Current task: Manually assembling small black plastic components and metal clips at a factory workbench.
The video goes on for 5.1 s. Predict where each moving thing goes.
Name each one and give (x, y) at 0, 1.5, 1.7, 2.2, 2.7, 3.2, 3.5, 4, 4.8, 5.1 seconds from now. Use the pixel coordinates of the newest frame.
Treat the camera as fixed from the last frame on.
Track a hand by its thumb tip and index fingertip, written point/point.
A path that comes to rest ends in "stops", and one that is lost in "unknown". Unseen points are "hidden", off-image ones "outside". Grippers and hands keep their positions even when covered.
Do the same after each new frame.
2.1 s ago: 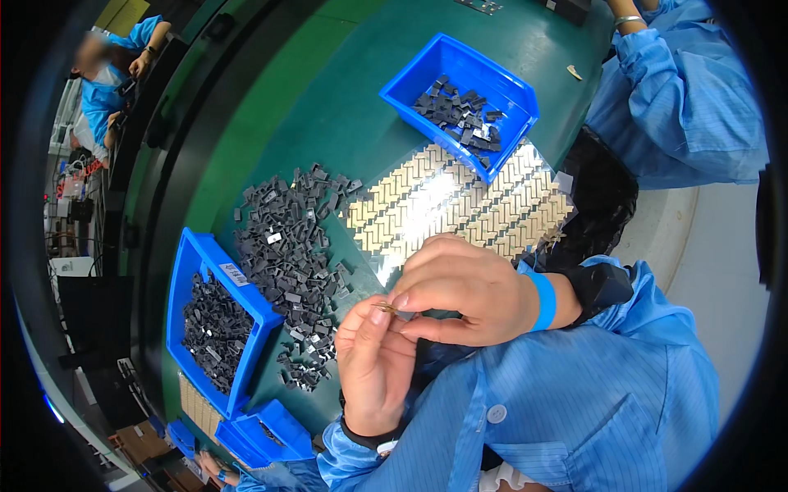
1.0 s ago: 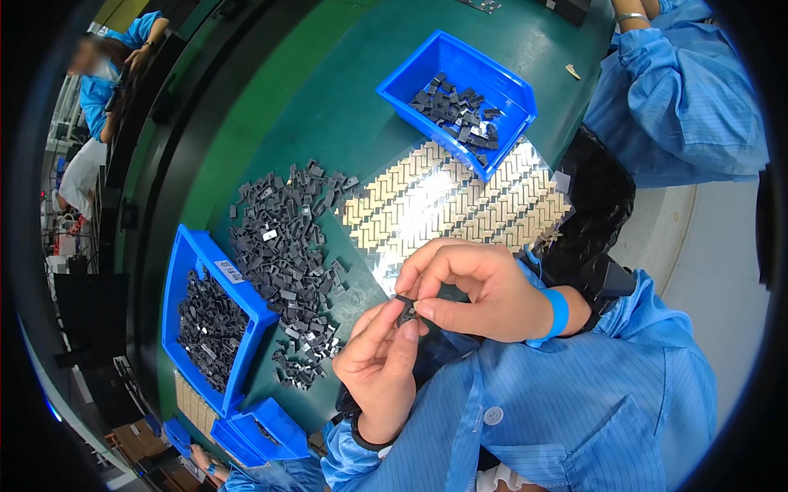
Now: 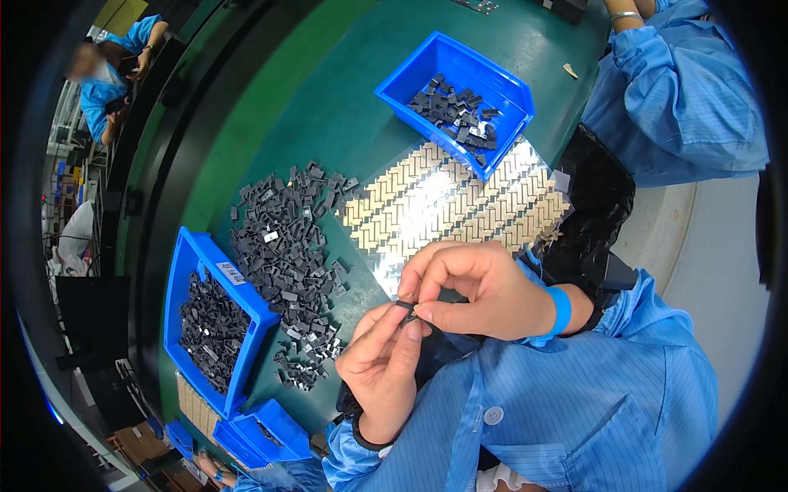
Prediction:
small black plastic housing: (409, 316) (413, 326) (423, 335) (422, 326) (421, 319) (232, 357) hidden hidden hidden hidden
black and gold adhesive strip: (404, 305) (414, 322) (420, 332) hidden hidden hidden hidden hidden hidden hidden
black and gold adhesive strip: hidden hidden hidden hidden hidden hidden hidden hidden (405, 300) (417, 357)
left hand: (415, 333)/(402, 306) (415, 346)/(382, 306) (424, 350)/(396, 299) (436, 345)/(415, 303) (403, 335)/(408, 314) (237, 371)/(223, 355) (236, 347)/(205, 328) (398, 279)/(384, 231) (386, 315)/(385, 279) (393, 367)/(425, 354)
right hand: (425, 324)/(428, 314) (433, 337)/(425, 322) (444, 342)/(439, 339) (434, 344)/(443, 339) (426, 344)/(437, 310) (452, 286)/(466, 267) (432, 270)/(433, 259) (410, 276)/(392, 252) (430, 298)/(419, 288) (447, 358)/(429, 349)

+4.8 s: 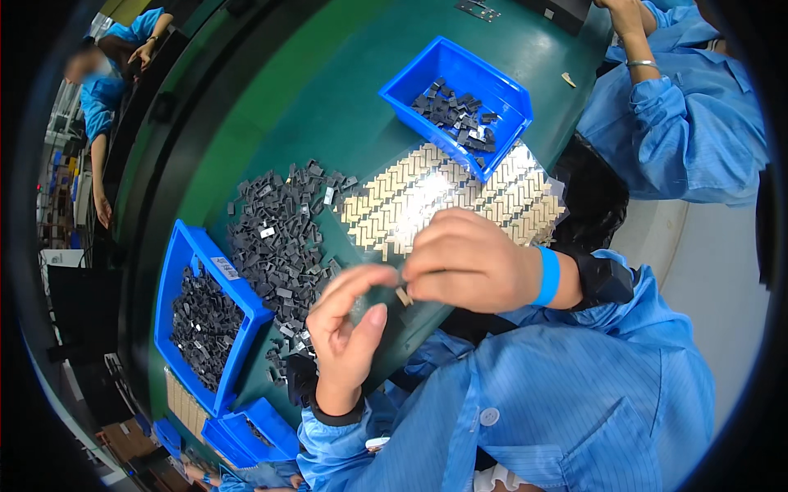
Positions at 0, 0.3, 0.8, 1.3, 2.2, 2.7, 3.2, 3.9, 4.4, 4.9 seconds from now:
black and gold adhesive strip: (404, 296) (416, 353) (407, 322) (399, 320) (394, 312) (408, 307) (408, 310) (436, 324) (416, 259) (409, 300)
tan backing paper scrap: hidden hidden hidden (426, 295) (416, 324) (418, 314) hidden hidden hidden hidden
left hand: (385, 312)/(384, 275) (391, 363)/(423, 350) (415, 341)/(420, 326) (404, 336)/(409, 322) (395, 327)/(392, 313) (396, 324)/(412, 310) (410, 323)/(405, 312) (430, 338)/(420, 323) (339, 277)/(324, 256) (376, 329)/(379, 293)
right hand: (429, 295)/(419, 284) (446, 354)/(429, 344) (437, 340)/(435, 323) (441, 301)/(436, 297) (426, 323)/(415, 321) (431, 316)/(420, 312) (582, 219)/(587, 214) (443, 327)/(443, 323) (435, 263)/(433, 260) (426, 336)/(422, 308)

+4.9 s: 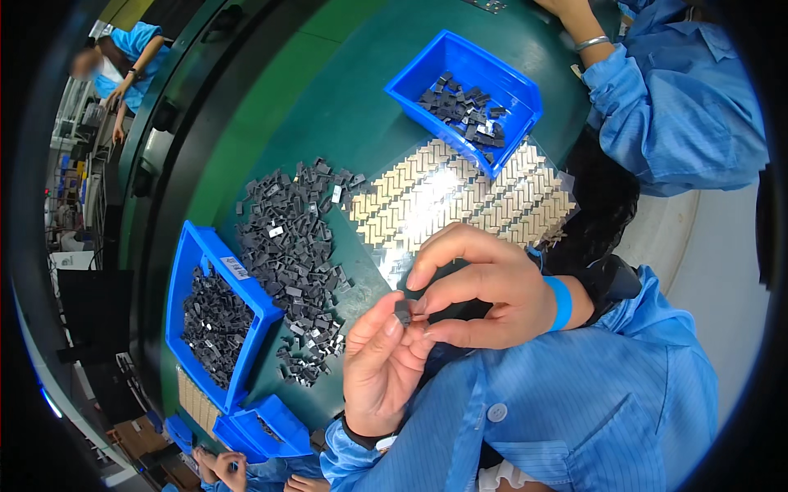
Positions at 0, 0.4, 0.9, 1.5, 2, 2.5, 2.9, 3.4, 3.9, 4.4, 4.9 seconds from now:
black and gold adhesive strip: (415, 301) (414, 299) (412, 295) (414, 294) (415, 296) (416, 295) (416, 297) (418, 297) (413, 298) (420, 315) (426, 332)
small black plastic housing: (403, 311) (417, 313) (409, 307) (411, 311) (412, 313) (413, 312) (414, 314) (415, 315) (410, 316) (417, 328) (426, 340)
left hand: (383, 329)/(386, 293) (402, 329)/(410, 298) (408, 327)/(396, 294) (421, 331)/(404, 297) (423, 330)/(407, 297) (421, 329)/(406, 299) (421, 329)/(408, 300) (424, 329)/(411, 300) (418, 329)/(406, 302) (379, 294)/(385, 277) (424, 337)/(412, 309)
right hand: (432, 337)/(427, 309) (430, 328)/(425, 303) (427, 315)/(431, 306) (428, 312)/(443, 306) (431, 316)/(443, 309) stops

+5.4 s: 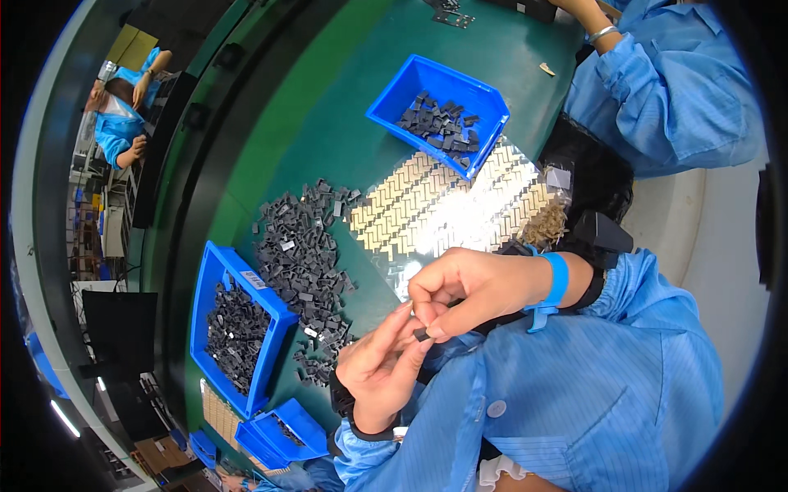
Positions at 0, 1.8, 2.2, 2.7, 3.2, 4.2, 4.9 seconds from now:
black and gold adhesive strip: hidden hidden hidden (388, 239) (401, 293) (415, 305) (411, 301)
left hand: (429, 346)/(400, 305) (393, 275)/(380, 231) (391, 267)/(377, 225) (393, 284)/(373, 242) (395, 305)/(414, 284) (417, 317)/(419, 305) (409, 315)/(417, 303)
right hand: (434, 340)/(434, 335) (402, 269)/(386, 248) (398, 265)/(384, 242) (401, 251)/(403, 241) (417, 314)/(415, 295) (429, 310)/(427, 299) (427, 306)/(422, 303)

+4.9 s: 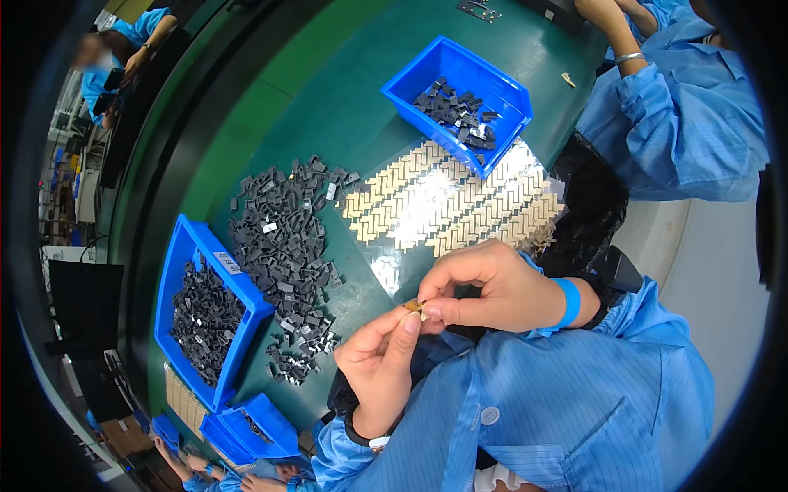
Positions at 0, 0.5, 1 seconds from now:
black and gold adhesive strip: (414, 307) (408, 309) (386, 305)
left hand: (411, 323)/(419, 310) (408, 321)/(402, 307) (373, 318)/(392, 308)
right hand: (433, 315)/(426, 311) (426, 316)/(412, 315) (484, 275)/(478, 269)

